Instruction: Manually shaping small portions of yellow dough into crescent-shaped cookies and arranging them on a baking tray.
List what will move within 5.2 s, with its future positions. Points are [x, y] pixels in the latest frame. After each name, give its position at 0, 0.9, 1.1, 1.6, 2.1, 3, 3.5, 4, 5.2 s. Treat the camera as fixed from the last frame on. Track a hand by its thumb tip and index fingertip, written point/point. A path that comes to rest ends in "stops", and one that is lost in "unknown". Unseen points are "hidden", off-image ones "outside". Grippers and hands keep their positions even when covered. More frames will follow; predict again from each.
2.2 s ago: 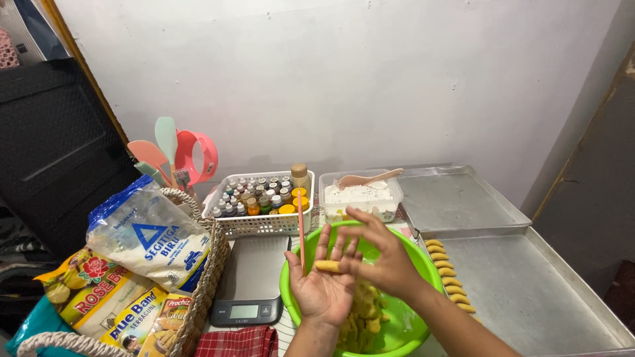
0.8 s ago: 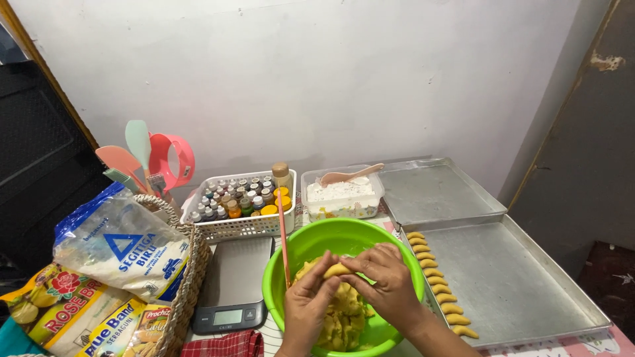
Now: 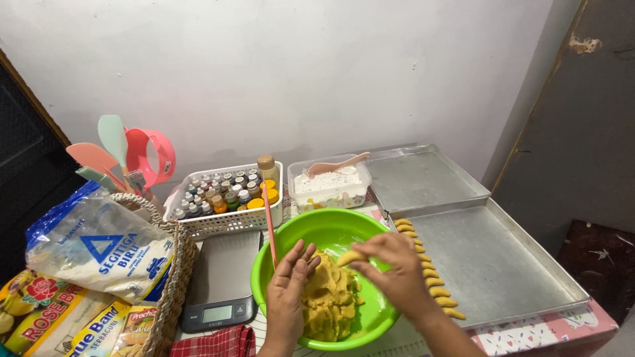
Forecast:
small yellow dough crescent: [350, 258] [420, 217] [418, 218] stops
left hand: [302, 264]/[300, 241] [303, 269]/[304, 250] [304, 270]/[304, 251] [304, 271]/[304, 252] [300, 270]/[303, 250] [264, 272]/[273, 247] [265, 274]/[277, 249] [268, 273]/[281, 250] [270, 271]/[281, 249]
right hand: [355, 265]/[354, 246] [419, 219]/[421, 214] [418, 220]/[421, 215] [435, 219]/[427, 213] [427, 220]/[416, 217] [353, 277]/[346, 260] [326, 284]/[327, 271] [330, 273]/[325, 261] [346, 244]/[335, 222]

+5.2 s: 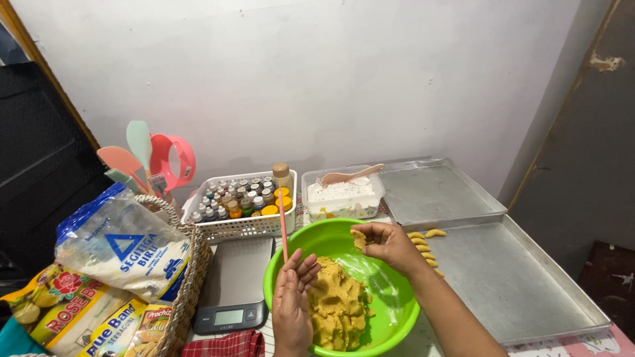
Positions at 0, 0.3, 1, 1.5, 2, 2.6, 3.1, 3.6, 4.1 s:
small yellow dough piece: [358, 239] [357, 237] [364, 242] hidden hidden [313, 245] stops
left hand: [288, 273]/[299, 252] [289, 272]/[300, 251] [293, 266]/[305, 248] [290, 231]/[324, 220] [309, 242]/[311, 227] [275, 238]/[311, 225] [263, 241]/[311, 225] [260, 242]/[308, 218] [263, 241]/[310, 219]
right hand: [361, 251]/[350, 229] [356, 250]/[351, 228] [358, 246]/[357, 239] [329, 245]/[318, 225] [377, 265]/[363, 267] [390, 305]/[404, 303] [315, 318]/[298, 268] [309, 341]/[295, 270] [311, 343]/[297, 273]

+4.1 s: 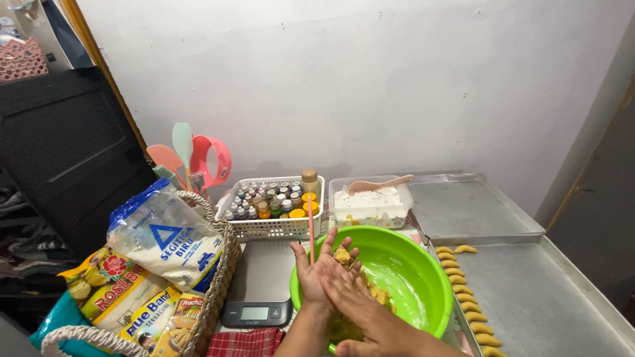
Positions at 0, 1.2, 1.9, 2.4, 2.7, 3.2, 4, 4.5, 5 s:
small yellow dough piece: [341, 256] hidden outside outside outside hidden hidden [382, 273] [348, 250]
left hand: [290, 245]/[336, 227] [314, 244]/[348, 244] [298, 248]/[328, 233] [298, 249]/[329, 234] [298, 250]/[329, 235] [300, 251]/[331, 236] [301, 250]/[332, 235] [297, 249]/[328, 234] [342, 253]/[342, 240]
right hand: [335, 348]/[323, 278] [339, 269]/[331, 257] outside/[401, 332] outside/[396, 340] outside/[392, 340] outside outside [380, 258]/[378, 269] [356, 253]/[345, 247]

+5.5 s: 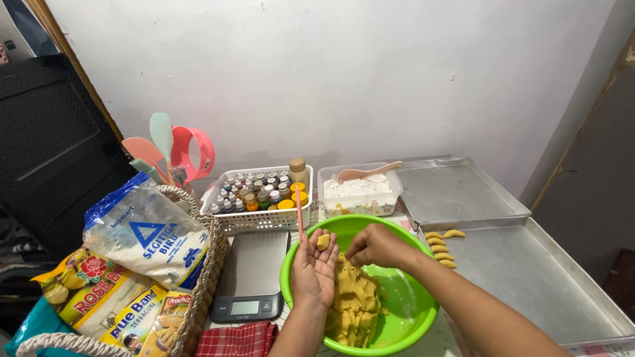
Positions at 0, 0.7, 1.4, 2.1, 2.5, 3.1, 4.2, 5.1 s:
small yellow dough piece: [322, 242] [334, 250] [346, 259] hidden hidden hidden [344, 251] [334, 259]
left hand: [302, 239]/[320, 231] [306, 236]/[333, 228] [323, 219]/[352, 212] [314, 226]/[366, 209] [317, 233]/[350, 206] [303, 228]/[353, 206] [299, 232]/[352, 208] [296, 231]/[347, 213]
right hand: [350, 263]/[344, 258] [338, 248]/[331, 240] [353, 225]/[337, 210] [330, 252]/[330, 194] [323, 270]/[318, 210] [342, 220]/[364, 170] [331, 222]/[360, 178] [311, 212]/[337, 174]

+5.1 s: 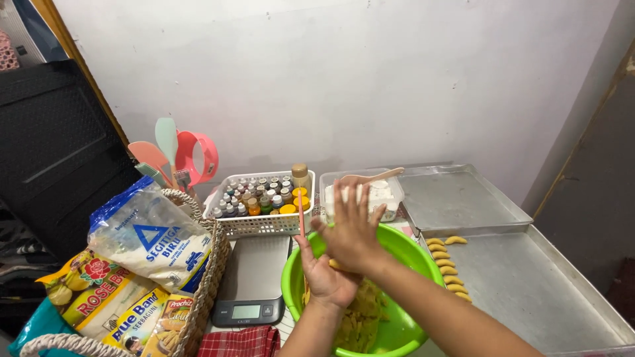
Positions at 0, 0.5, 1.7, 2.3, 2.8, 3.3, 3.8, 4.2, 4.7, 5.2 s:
small yellow dough piece: [335, 264] [338, 266] [359, 255] [361, 262] [399, 260] [474, 243] [457, 246] stops
left hand: [297, 236]/[348, 218] [295, 237]/[340, 213] [350, 254]/[345, 224] [356, 273]/[351, 254] [349, 280]/[329, 241] [337, 276]/[322, 243] [336, 277]/[321, 244] [334, 276]/[321, 245] [320, 266]/[316, 246] [319, 265]/[314, 246]
right hand: [312, 217]/[338, 180] [344, 182]/[347, 172] [358, 266]/[358, 249] [360, 268]/[362, 255] [394, 265]/[408, 257] [475, 249]/[476, 234] [454, 249]/[460, 245] [461, 251]/[461, 246] [442, 234]/[460, 238] [369, 274]/[377, 274]

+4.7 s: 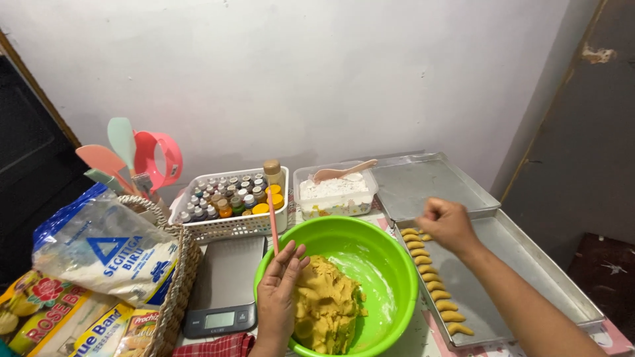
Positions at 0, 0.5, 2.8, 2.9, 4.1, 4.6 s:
right hand: [417, 222]/[433, 225] [348, 266]/[355, 266] [372, 272]/[345, 272] [354, 283]/[344, 273] [356, 272]/[349, 266] [343, 273]/[343, 270]

